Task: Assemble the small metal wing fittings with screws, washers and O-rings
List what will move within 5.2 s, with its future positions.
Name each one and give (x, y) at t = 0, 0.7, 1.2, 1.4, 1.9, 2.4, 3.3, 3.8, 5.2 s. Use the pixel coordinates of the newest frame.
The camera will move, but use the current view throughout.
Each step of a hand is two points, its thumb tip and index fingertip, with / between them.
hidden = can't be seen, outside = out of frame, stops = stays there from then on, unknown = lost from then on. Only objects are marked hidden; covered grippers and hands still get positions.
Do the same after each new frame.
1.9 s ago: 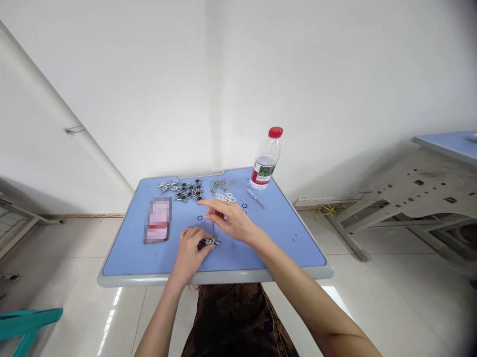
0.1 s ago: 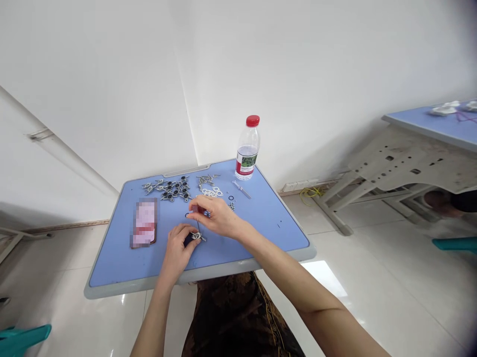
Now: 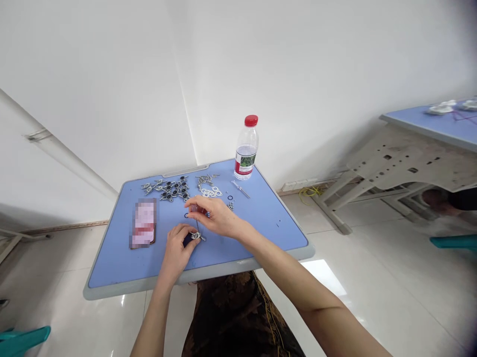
small red-handled screwdriver: (196, 214) (195, 218) (196, 218) (196, 219) (194, 214) (199, 207) (199, 213) (193, 218) (187, 222)
right hand: (189, 214)/(183, 210) (189, 216)/(181, 214) (189, 215)/(182, 211) (192, 215)/(179, 214) (192, 211)/(179, 204) (200, 195)/(195, 188) (194, 206)/(189, 203) (190, 213)/(183, 210) (185, 224)/(174, 216)

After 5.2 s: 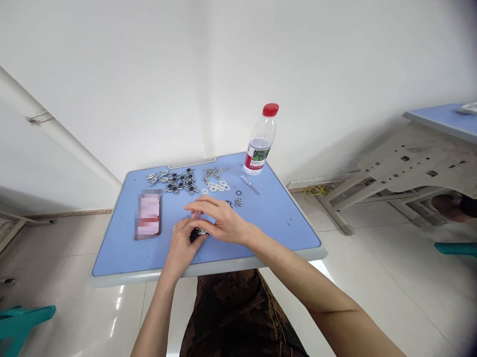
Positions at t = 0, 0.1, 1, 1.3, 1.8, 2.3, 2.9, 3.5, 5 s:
small red-handled screwdriver: (196, 216) (196, 216) (199, 215) (203, 210) (205, 210) stops
right hand: (195, 218)/(183, 210) (194, 217)/(182, 209) (202, 212)/(186, 203) (208, 204)/(194, 195) (208, 203)/(193, 195) (207, 203)/(192, 195) (208, 203)/(194, 196) (206, 203)/(194, 198) (206, 199)/(200, 193)

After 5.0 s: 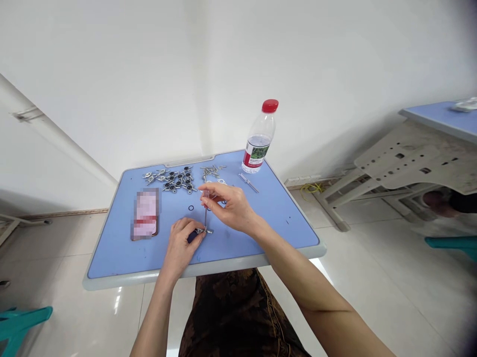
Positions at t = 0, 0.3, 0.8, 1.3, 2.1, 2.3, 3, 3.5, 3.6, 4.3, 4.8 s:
small red-handled screwdriver: (206, 207) (205, 207) (206, 208) (204, 207) (202, 209) (202, 209) (203, 212) (203, 211) (202, 213) (201, 212) (201, 216)
right hand: (205, 198)/(198, 191) (204, 199)/(196, 193) (204, 199)/(198, 193) (204, 200)/(196, 193) (204, 201)/(188, 194) (203, 203)/(189, 195) (198, 208)/(187, 199) (203, 205)/(187, 199) (202, 206)/(187, 201) (201, 208)/(187, 202) (199, 212)/(187, 209)

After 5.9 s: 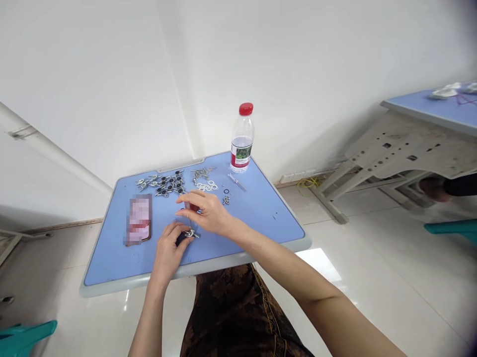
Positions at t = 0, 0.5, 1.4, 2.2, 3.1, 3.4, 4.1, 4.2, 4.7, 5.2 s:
right hand: (177, 212)/(177, 204) (178, 206)/(172, 201) (179, 209)/(179, 206) (180, 211)/(175, 210) (181, 213)/(175, 212) (184, 207)/(175, 205) (179, 214)/(176, 213) (177, 215)/(177, 213) (179, 213)/(176, 212) (174, 203)/(167, 196)

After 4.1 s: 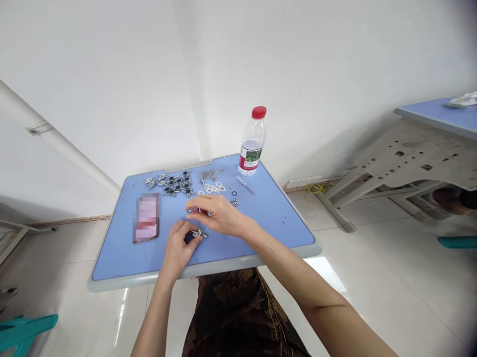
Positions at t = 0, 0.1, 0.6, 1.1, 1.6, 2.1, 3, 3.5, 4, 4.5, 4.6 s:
small red-handled screwdriver: (198, 215) (198, 216) (198, 218) (194, 212) (186, 211) (193, 214) (194, 220) stops
right hand: (189, 214)/(186, 212) (187, 214)/(187, 212) (189, 213)/(186, 211) (184, 203)/(177, 195) (173, 200)/(167, 192) (183, 205)/(177, 199) (187, 217)/(184, 218) (188, 213)/(187, 215) (192, 215)/(186, 216) (190, 213)/(191, 217) (190, 212)/(191, 217)

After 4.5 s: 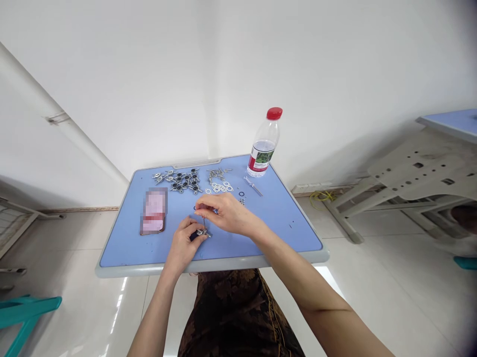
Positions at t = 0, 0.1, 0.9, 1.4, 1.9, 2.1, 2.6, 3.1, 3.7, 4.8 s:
right hand: (199, 210)/(199, 213) (198, 208)/(200, 213) (204, 203)/(205, 206) (201, 208)/(203, 212) (199, 204)/(204, 212) (200, 205)/(204, 212) (196, 212)/(198, 216) (197, 212)/(198, 216) (188, 220)/(181, 222) (194, 215)/(185, 213)

